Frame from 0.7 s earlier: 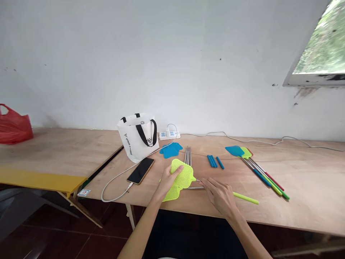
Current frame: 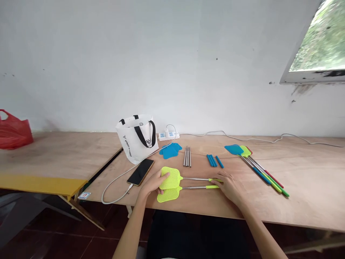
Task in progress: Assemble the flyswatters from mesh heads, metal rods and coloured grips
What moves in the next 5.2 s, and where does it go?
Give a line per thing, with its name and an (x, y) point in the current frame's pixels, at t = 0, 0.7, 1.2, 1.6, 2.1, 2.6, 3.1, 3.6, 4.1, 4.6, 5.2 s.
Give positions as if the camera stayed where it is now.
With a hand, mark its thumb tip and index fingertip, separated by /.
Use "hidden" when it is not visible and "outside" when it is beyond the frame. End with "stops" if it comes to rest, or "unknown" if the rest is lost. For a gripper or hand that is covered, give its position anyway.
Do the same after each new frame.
left hand: (174, 174)/(170, 174) (171, 169)/(166, 159) (169, 171)/(168, 166) (159, 171)/(165, 166) stops
right hand: (211, 179)/(211, 181) (210, 182)/(209, 178) (211, 181)/(209, 181) (224, 175)/(218, 175) (226, 178)/(221, 175) (224, 179)/(223, 179) stops

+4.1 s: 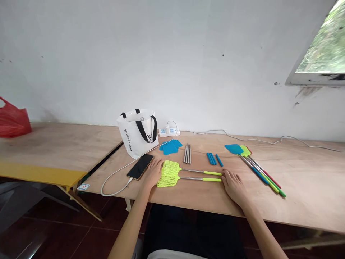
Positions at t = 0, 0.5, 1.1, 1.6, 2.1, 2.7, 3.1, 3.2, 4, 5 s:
lime-green flyswatter: (192, 170) (192, 170) (192, 170) (192, 170) (192, 170) (197, 168) (201, 154) (194, 157) (185, 164) (191, 173)
left hand: (160, 167)/(165, 161) (160, 166)/(165, 162) (160, 166)/(165, 162) (160, 166)/(165, 162) (160, 167)/(165, 161) (166, 158)/(168, 154) (188, 173)/(193, 181) (187, 166)/(193, 161) (165, 155)/(170, 163) (192, 168)/(201, 172)
right hand: (224, 177)/(221, 176) (224, 177)/(221, 176) (223, 177)/(221, 177) (223, 175)/(221, 176) (222, 176)/(218, 175) (229, 171)/(228, 168) (237, 167)/(235, 164) (233, 168)/(232, 164) (214, 174)/(211, 174) (206, 178)/(203, 181)

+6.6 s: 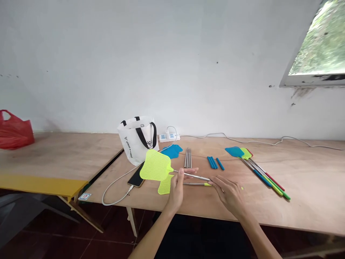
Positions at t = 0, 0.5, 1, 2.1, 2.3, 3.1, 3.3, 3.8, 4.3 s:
lime-green flyswatter: (190, 175) (194, 178) (178, 165) (183, 174) (183, 168) (196, 181) (196, 181) (183, 168) (180, 166)
left hand: (187, 171)/(199, 173) (197, 176)/(205, 175) (136, 154)/(143, 162) (136, 155)/(143, 166) (140, 155)/(147, 165) (197, 177)/(206, 179) (195, 175)/(205, 180) (161, 160)/(164, 168) (144, 155)/(154, 158)
right hand: (210, 183)/(206, 181) (205, 183)/(200, 180) (232, 173)/(231, 174) (241, 188)/(243, 199) (241, 180)/(242, 184) (204, 185)/(204, 188) (205, 184)/(201, 183) (220, 177)/(219, 178) (236, 177)/(236, 179)

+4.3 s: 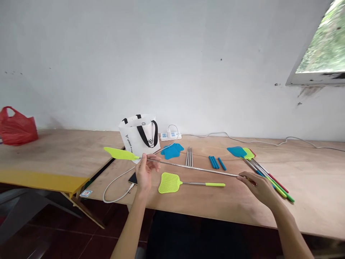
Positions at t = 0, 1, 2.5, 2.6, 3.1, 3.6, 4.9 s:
lime-green flyswatter: (181, 165) (194, 180) (192, 176) stops
lime-green flyswatter: (192, 183) (192, 183) (193, 184) (192, 183) (191, 178) stops
left hand: (145, 154)/(155, 157) (195, 173)/(205, 177) (202, 185)/(203, 195) (205, 187)/(205, 198) (194, 174)/(200, 180) (188, 170)/(196, 175) (185, 168)/(192, 170)
right hand: (238, 177)/(238, 180) (203, 186)/(200, 185) (205, 183)/(202, 184) (205, 183)/(202, 185) (204, 182)/(200, 181) (200, 182)/(199, 184) (209, 178)/(206, 178)

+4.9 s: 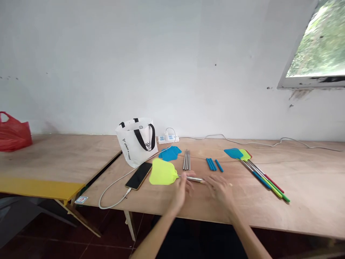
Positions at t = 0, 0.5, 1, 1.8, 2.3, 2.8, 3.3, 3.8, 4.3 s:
lime-green flyswatter: (189, 178) (187, 182) (189, 182) (166, 174) (178, 176) (187, 184) (184, 183) (171, 170) (190, 180)
left hand: (182, 171)/(190, 173) (187, 177)/(193, 182) (188, 177)/(196, 184) (129, 160)/(137, 170) (165, 167)/(175, 171) (187, 178)/(195, 184) (179, 173)/(185, 182) (138, 160)/(145, 170) (188, 173)/(197, 180)
right hand: (206, 180)/(203, 181) (193, 187)/(190, 189) (197, 187)/(193, 188) (219, 180)/(219, 186) (203, 185)/(205, 190) (195, 187)/(193, 189) (195, 187)/(194, 187) (224, 180)/(224, 186) (205, 184)/(205, 188)

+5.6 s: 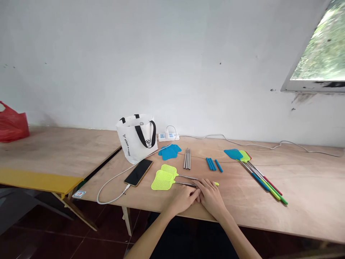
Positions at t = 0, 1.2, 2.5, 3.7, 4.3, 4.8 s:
lime-green flyswatter: (189, 178) (189, 178) (189, 178) (190, 177) (190, 179) (197, 168)
lime-green flyswatter: (185, 184) (187, 181) (187, 182) (187, 182) (188, 181) (196, 171)
left hand: (201, 188)/(201, 204) (192, 184)/(194, 186) (194, 187)/(193, 190) (194, 187)/(193, 190) (199, 192)/(196, 196) (199, 192)/(197, 196)
right hand: (202, 190)/(192, 182) (200, 185)/(199, 186) (198, 187)/(198, 189) (200, 185)/(197, 183) (200, 185)/(198, 187) (209, 178)/(207, 179)

